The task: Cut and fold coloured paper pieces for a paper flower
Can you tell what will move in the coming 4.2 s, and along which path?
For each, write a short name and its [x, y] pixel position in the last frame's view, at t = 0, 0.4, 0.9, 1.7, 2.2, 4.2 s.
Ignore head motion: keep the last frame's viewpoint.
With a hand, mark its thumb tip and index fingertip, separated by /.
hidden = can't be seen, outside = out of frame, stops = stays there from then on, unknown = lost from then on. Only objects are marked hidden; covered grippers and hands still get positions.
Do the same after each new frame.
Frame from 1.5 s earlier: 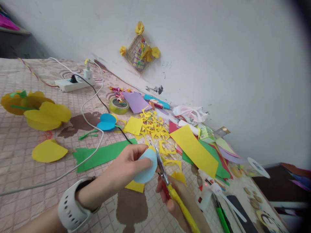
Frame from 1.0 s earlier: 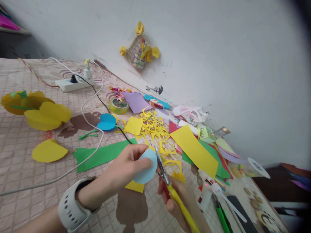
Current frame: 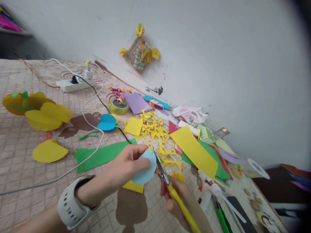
yellow and red handled scissors: [169, 184] [170, 187] [176, 182] [186, 174] [162, 186] [165, 187]
light blue paper petal template: [146, 167] [143, 168] [148, 167] [156, 188] [134, 148] [142, 164]
folded yellow paper petal: hidden hidden hidden [165, 191] [143, 145] hidden
left hand: [156, 167]/[157, 171] [154, 167]/[155, 173] [153, 167]/[146, 171] [165, 184]/[159, 191] [145, 140]/[135, 147] [154, 156]/[145, 162]

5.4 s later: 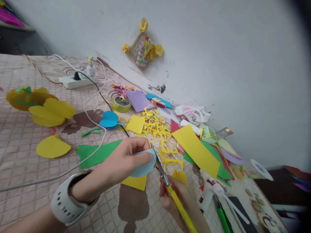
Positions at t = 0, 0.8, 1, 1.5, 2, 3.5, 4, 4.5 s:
yellow and red handled scissors: [168, 186] [185, 193] [187, 194] [187, 192] [188, 192] [190, 170] [198, 174] [194, 173]
light blue paper petal template: [145, 163] [143, 173] [143, 175] [143, 175] [142, 177] [160, 170] [167, 170] [164, 171]
folded yellow paper petal: hidden hidden hidden hidden hidden [123, 175] [71, 148] [72, 149]
left hand: [158, 155]/[147, 161] [159, 170]/[149, 172] [158, 170]/[149, 174] [156, 170]/[148, 173] [156, 171]/[148, 174] [123, 171]/[113, 179] [90, 169]/[86, 175] [126, 170]/[129, 177]
right hand: [158, 198]/[162, 198] [175, 213]/[183, 208] [176, 212]/[186, 208] [178, 215]/[187, 210] [178, 217]/[189, 209] [171, 168]/[175, 173] [180, 169]/[182, 174] [175, 170]/[180, 175]

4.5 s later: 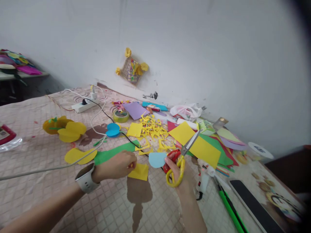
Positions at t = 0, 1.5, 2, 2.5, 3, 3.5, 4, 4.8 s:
light blue paper petal template: [157, 160] [155, 161] [157, 155] [156, 167] [157, 168] [159, 169] [159, 168] [161, 166]
folded yellow paper square: [139, 172] [152, 162] [157, 160] [158, 168] [158, 168] [160, 168] [161, 168] [163, 167]
curved yellow paper offcut: [139, 169] [131, 145] stops
left hand: [129, 165]/[132, 170] [153, 159]/[152, 167] [154, 155]/[155, 162] [156, 160]/[154, 163] [155, 161]/[154, 160] [155, 162]/[154, 162] [156, 163]/[155, 163] [159, 169]/[154, 171]
right hand: [165, 157]/[171, 161] [162, 158]/[167, 161] [162, 159]/[169, 158] [160, 162]/[164, 162] [161, 163]/[164, 162] [160, 163]/[165, 162] [161, 161]/[164, 160] [162, 161]/[169, 161]

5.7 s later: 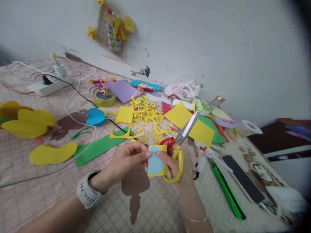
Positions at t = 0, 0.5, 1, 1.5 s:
light blue paper petal template: [156, 161] [156, 160] [156, 161] [152, 151]
folded yellow paper square: [158, 161] [158, 161] [158, 161] [154, 142]
left hand: [154, 154]/[148, 157] [154, 152]/[148, 158] [156, 160]/[148, 164] [154, 155]/[150, 156]

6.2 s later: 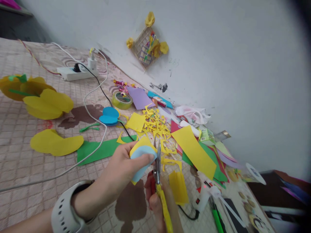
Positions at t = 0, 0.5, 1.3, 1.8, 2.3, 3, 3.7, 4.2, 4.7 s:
yellow and red handled scissors: [158, 185] [161, 185] [166, 184] [166, 184] [166, 184] [166, 184] [167, 184] [167, 184] [192, 188]
left hand: [157, 155]/[151, 158] [156, 157]/[154, 156] [155, 160]/[153, 160] [154, 161]/[152, 162] [155, 160]/[151, 161] [154, 161]/[150, 162] [154, 161]/[150, 162] [154, 161]/[150, 161] [157, 160]/[152, 162]

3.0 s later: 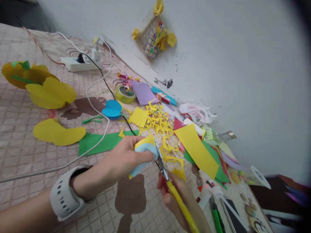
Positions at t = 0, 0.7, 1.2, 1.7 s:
yellow and red handled scissors: [168, 181] [169, 181] [168, 180] [195, 187]
right hand: [162, 190]/[159, 191] [159, 190]/[162, 192] [160, 191]/[163, 192] [186, 197]/[181, 189]

